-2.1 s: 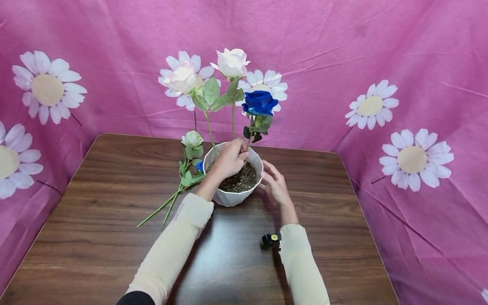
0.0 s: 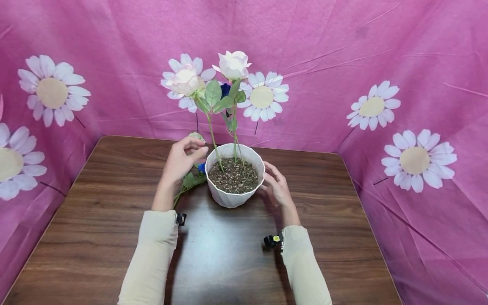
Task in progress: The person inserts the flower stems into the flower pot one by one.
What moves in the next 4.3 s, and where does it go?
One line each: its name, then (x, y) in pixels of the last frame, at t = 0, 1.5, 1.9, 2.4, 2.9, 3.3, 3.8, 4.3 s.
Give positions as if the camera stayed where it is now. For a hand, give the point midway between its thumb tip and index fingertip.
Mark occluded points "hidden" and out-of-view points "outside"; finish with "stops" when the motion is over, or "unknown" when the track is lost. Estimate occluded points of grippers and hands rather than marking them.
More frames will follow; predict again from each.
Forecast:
bright blue rose: (191, 180) (191, 180) (181, 190) (179, 186) (170, 175) (164, 169) (162, 161) (157, 152)
left hand: (210, 148) (178, 185) (179, 198) (177, 198) (174, 183) (173, 175) (172, 168) (167, 156)

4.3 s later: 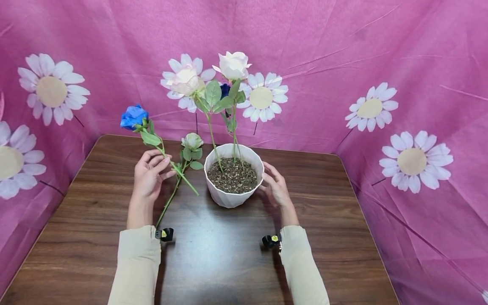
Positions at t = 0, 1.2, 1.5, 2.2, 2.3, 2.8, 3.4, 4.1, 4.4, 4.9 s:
bright blue rose: (160, 150) (179, 132) (192, 136) (209, 138) (212, 139) (217, 141) (227, 140) (229, 143) (229, 142) (228, 138)
left hand: (167, 156) (188, 139) (202, 141) (216, 148) (218, 149) (222, 150) (228, 152) (228, 154) (229, 154) (226, 152)

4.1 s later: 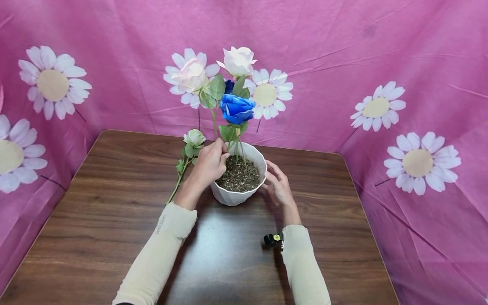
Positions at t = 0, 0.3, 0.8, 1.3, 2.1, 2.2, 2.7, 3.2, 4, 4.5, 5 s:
pale green rose: (185, 169) (185, 169) (185, 169) (185, 169) (185, 169) (185, 169) (186, 169) (184, 169) (165, 158) (163, 152) (157, 145)
left hand: (231, 153) (233, 152) (229, 150) (210, 152) (180, 170) (179, 172) (183, 184) (184, 185) (174, 170) (171, 159) (170, 153)

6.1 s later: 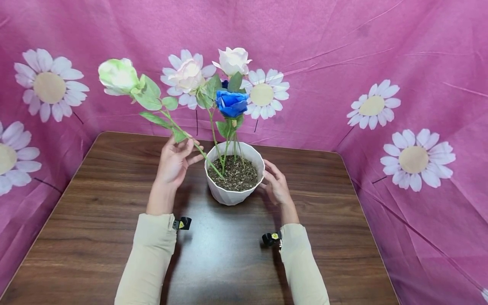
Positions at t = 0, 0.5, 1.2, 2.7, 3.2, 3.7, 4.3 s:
pale green rose: (171, 121) (185, 122) (211, 127) (246, 132) (248, 136) (253, 139) (248, 137)
left hand: (194, 138) (207, 143) (226, 149) (245, 157) (244, 160) (243, 161) (240, 161)

